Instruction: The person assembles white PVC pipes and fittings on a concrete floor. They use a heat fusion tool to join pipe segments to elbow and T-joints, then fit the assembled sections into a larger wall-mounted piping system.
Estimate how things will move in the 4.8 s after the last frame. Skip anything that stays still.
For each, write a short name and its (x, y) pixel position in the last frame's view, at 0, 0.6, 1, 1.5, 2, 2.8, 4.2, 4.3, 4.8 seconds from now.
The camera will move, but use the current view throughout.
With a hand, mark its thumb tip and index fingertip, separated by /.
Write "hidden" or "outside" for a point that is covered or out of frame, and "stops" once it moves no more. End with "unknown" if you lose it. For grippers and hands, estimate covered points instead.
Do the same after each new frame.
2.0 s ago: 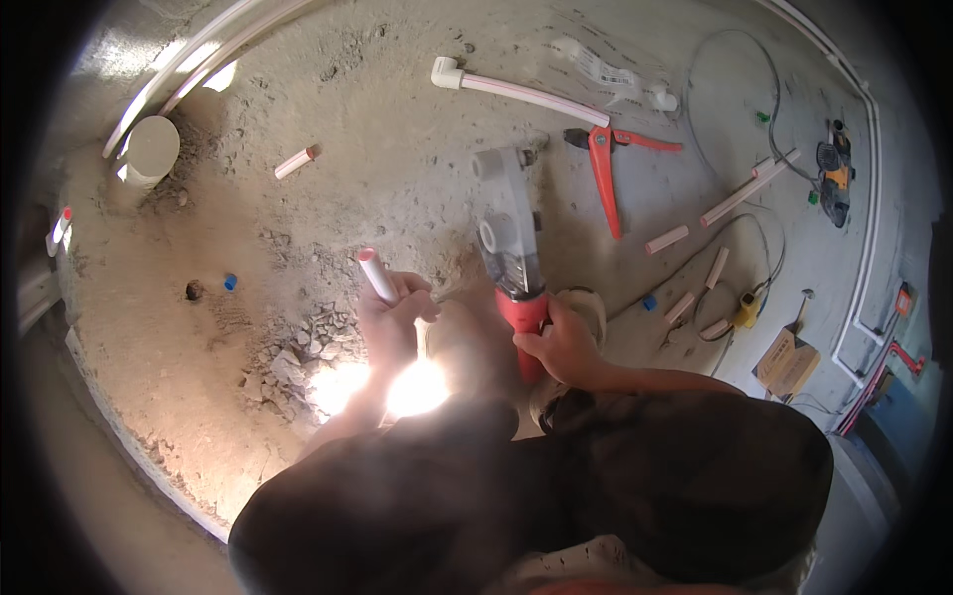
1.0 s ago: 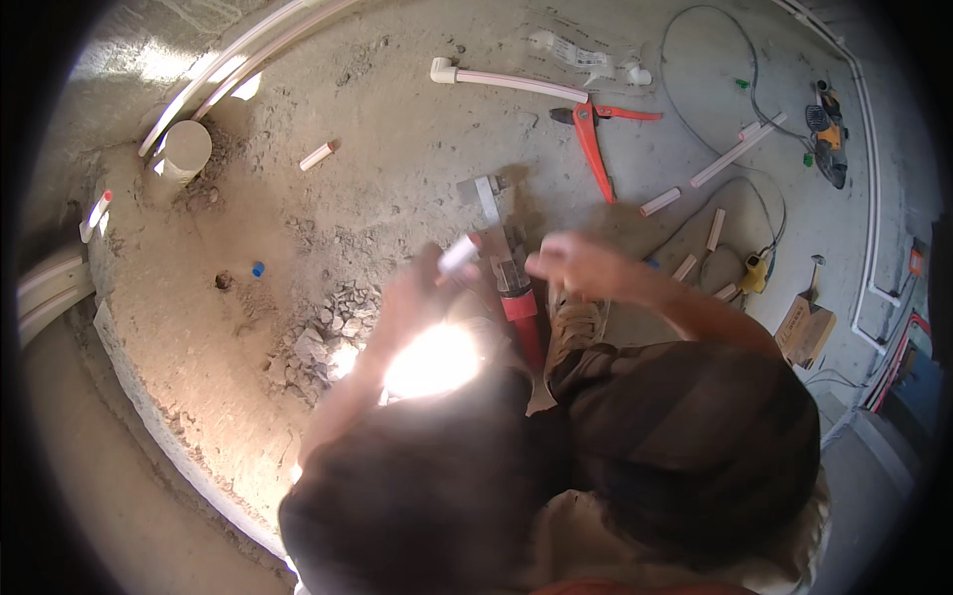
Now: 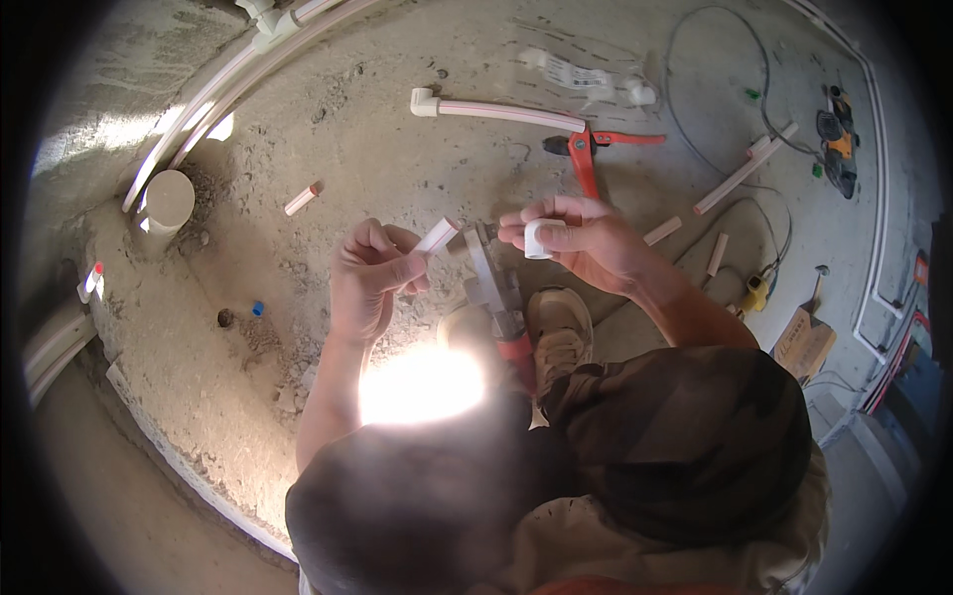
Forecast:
short white pipe segment: (429, 244) (465, 270) (397, 267) (421, 261) (432, 259) (440, 261) (450, 292) (451, 293) (449, 276)
white elbow fitting: (542, 238) (508, 284) (539, 316) (535, 227) (516, 231) (522, 241) (526, 271) (525, 271) (521, 253)
left hand: (424, 254)/(395, 255) (470, 278)/(449, 269) (395, 275)/(369, 266) (422, 266)/(407, 255) (424, 264)/(416, 254) (435, 269)/(426, 260) (449, 311)/(439, 297) (447, 309)/(438, 296) (452, 284)/(434, 277)
right hand: (544, 218)/(529, 214) (473, 260)/(468, 260) (569, 306)/(500, 318) (531, 233)/(523, 231) (514, 236)/(515, 245) (517, 258)/(519, 246) (524, 297)/(523, 280) (524, 295)/(523, 279) (517, 273)/(515, 259)

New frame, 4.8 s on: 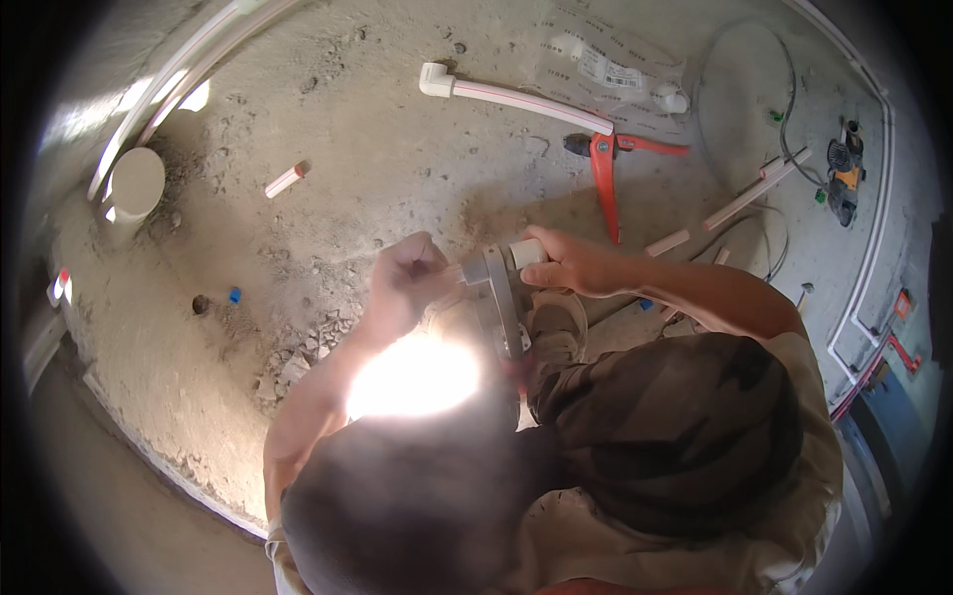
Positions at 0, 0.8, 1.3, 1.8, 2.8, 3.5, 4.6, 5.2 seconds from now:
short white pipe segment: (450, 277) (445, 262) (449, 259) (455, 257) (433, 262) (431, 287) (491, 323) (490, 333)
white elbow fitting: (527, 254) (520, 238) (526, 236) (528, 235) (528, 244) (578, 212) (556, 299) (551, 306)
left hand: (452, 285)/(434, 277) (432, 266)/(434, 255) (440, 259)/(434, 257) (449, 255)/(440, 255) (427, 270)/(425, 267) (438, 297)/(434, 278) (488, 330)/(493, 312) (503, 336)/(503, 320)
right hand: (523, 277)/(519, 258) (517, 262)/(514, 246) (522, 255)/(520, 235) (521, 259)/(522, 246) (527, 246)/(533, 260) (573, 208)/(564, 216) (554, 308)/(532, 298) (549, 318)/(529, 309)

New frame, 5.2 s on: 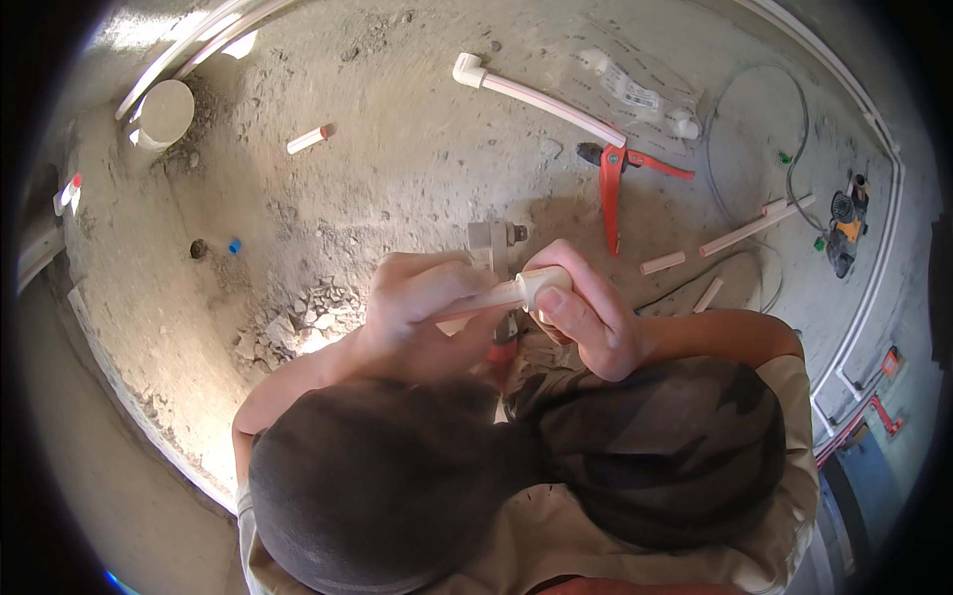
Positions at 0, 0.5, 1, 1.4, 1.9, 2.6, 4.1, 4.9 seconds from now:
short white pipe segment: (482, 300) (477, 308) (478, 305) (448, 289) (493, 348) (525, 337) (565, 270) (569, 528)
white elbow fitting: (545, 286) (543, 295) (543, 294) (518, 277) (525, 319) (538, 314) (544, 305) hidden
left hand: (494, 308)/(498, 286) (492, 316)/(496, 296) (491, 310)/(499, 296) (398, 280)/(420, 210) (300, 452)/(376, 387) (339, 132)/(512, 220) (563, 288)/(599, 232) (615, 537)/(609, 486)
right hand: (542, 294)/(523, 288) (539, 313)/(524, 286) (535, 313)/(522, 283) (513, 300)/(493, 260) (517, 345)/(497, 290) (513, 351)/(512, 281) (491, 350)/(502, 325) (520, 447)/(523, 430)

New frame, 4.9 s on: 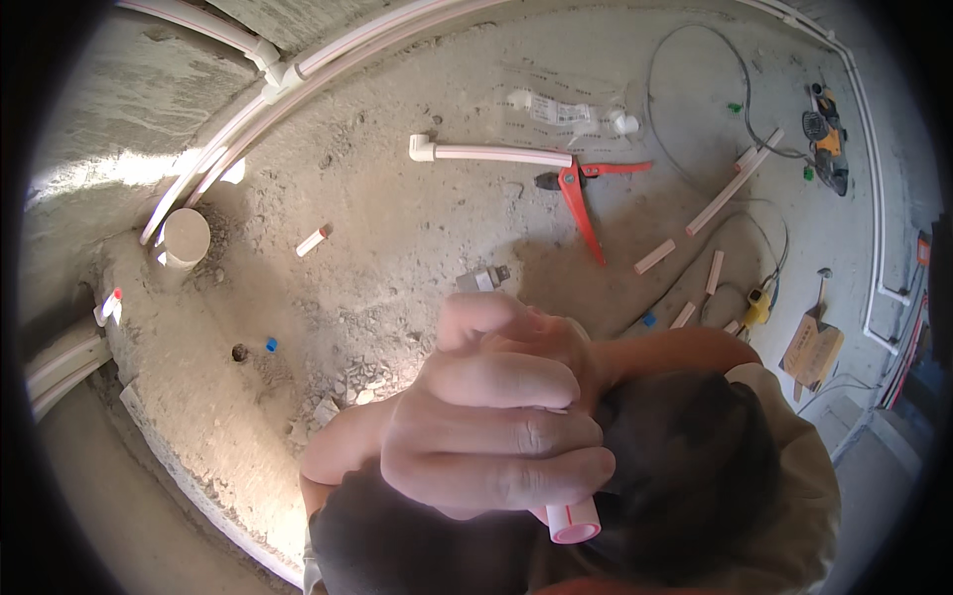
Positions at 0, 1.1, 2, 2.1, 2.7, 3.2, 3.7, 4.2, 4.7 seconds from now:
short white pipe segment: (566, 506) (424, 315) (444, 350) (444, 349) (481, 367) (469, 341) (475, 297) (578, 208) (600, 229)
white elbow fitting: hidden (470, 311) (486, 348) (487, 347) (510, 355) (501, 337) (506, 300) (611, 167) (589, 172)
white pipe with attached elbow: (491, 153) (491, 153) (491, 153) (491, 153) (491, 153) (491, 153) (491, 153) (493, 153) (450, 190)
left hand: (596, 498)/(581, 449) (228, 291)/(315, 344) (260, 286)/(327, 336) (258, 287)/(327, 335) (325, 420)/(372, 401) (307, 348)/(360, 355) (344, 287)/(376, 303) (483, 180)/(485, 151) (453, 207)/(459, 173)
right hand: (515, 442)/(513, 425) (472, 333)/(440, 304) (475, 381)/(471, 321) (474, 378)/(469, 320) (463, 384)/(488, 362) (455, 360)/(477, 339) (460, 326)/(472, 287) (595, 172)/(597, 145) (588, 164)/(568, 161)

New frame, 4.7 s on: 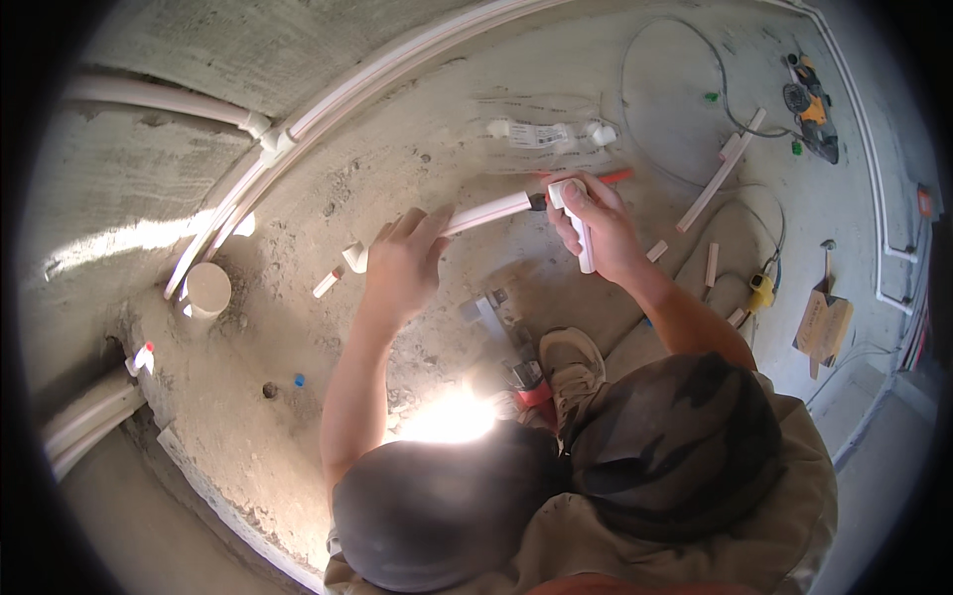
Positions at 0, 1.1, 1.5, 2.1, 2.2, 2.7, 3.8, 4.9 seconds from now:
short white pipe segment: (584, 245) (569, 264) (559, 278) (730, 480) (725, 506) hidden (521, 284) hidden
white elbow fitting: (567, 193) (549, 217) (542, 234) (735, 442) (732, 474) (708, 498) (561, 219) (644, 263)
white pipe with attached elbow: (444, 226) (393, 268) (400, 246) (390, 254) (386, 255) (380, 253) (403, 235) (403, 235)
long straight white pipe: (724, 171) (724, 171) (724, 171) (724, 171) (724, 171) (724, 171) (537, 174) (228, 396)
left hand: (448, 242)/(449, 211) (407, 271)/(414, 248) (416, 254)/(420, 240) (395, 259)/(398, 248) (391, 259)/(394, 251) (374, 259)/(385, 243) (421, 340)/(411, 311) (256, 396)/(268, 403)
right hand: (564, 187)/(547, 185) (544, 221)/(538, 216) (542, 244)/(532, 233) (720, 471)/(711, 439) (713, 499)/(705, 470) (691, 518)/(676, 492) (516, 230)/(508, 166) (642, 273)/(643, 265)

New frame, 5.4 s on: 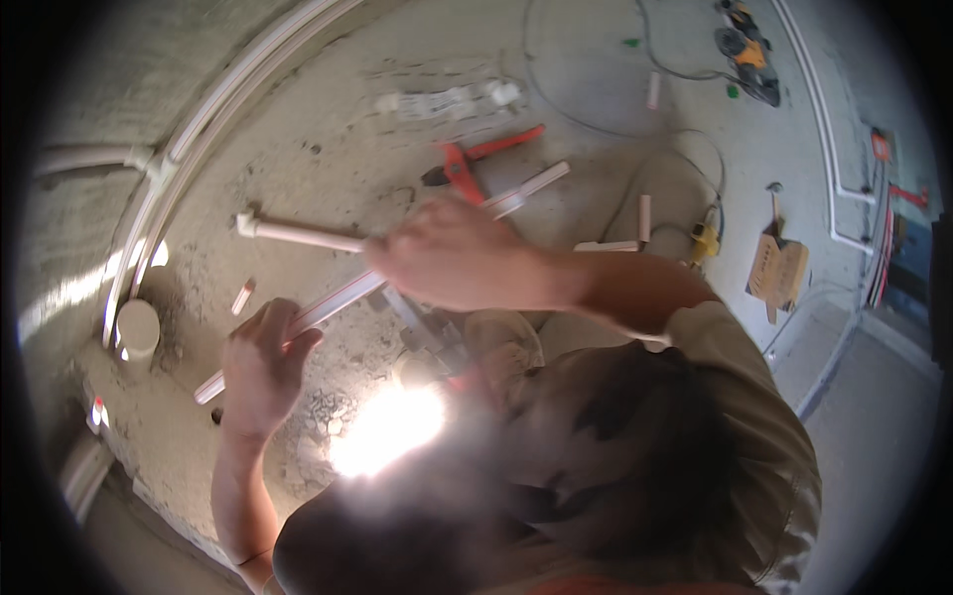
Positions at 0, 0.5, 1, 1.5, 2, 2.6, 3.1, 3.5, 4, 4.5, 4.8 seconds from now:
long straight white pipe: (380, 275) (256, 342) (300, 342) (295, 365) (332, 375) (347, 388) (343, 387) (340, 420) stops
white elbow fitting: (503, 92) (503, 92) (527, 87) (463, 437) (440, 274) (438, 275) (435, 277) (441, 304) stops
left hand: (321, 327)/(303, 321) (258, 320)/(270, 326) (297, 328)/(299, 323) (316, 332)/(310, 326) (353, 339)/(346, 340) (362, 338)/(350, 343) (361, 329)/(351, 344) (365, 359)/(355, 357) stops
right hand: (408, 272)/(402, 252) (545, 140)/(533, 130) (535, 100)/(518, 70) (517, 468)/(423, 451) (436, 277)/(437, 282) (434, 287)/(443, 277) (429, 292)/(443, 287) (442, 323)/(453, 311) (441, 321)/(452, 316) (439, 324)/(444, 310) (441, 324)/(445, 310)

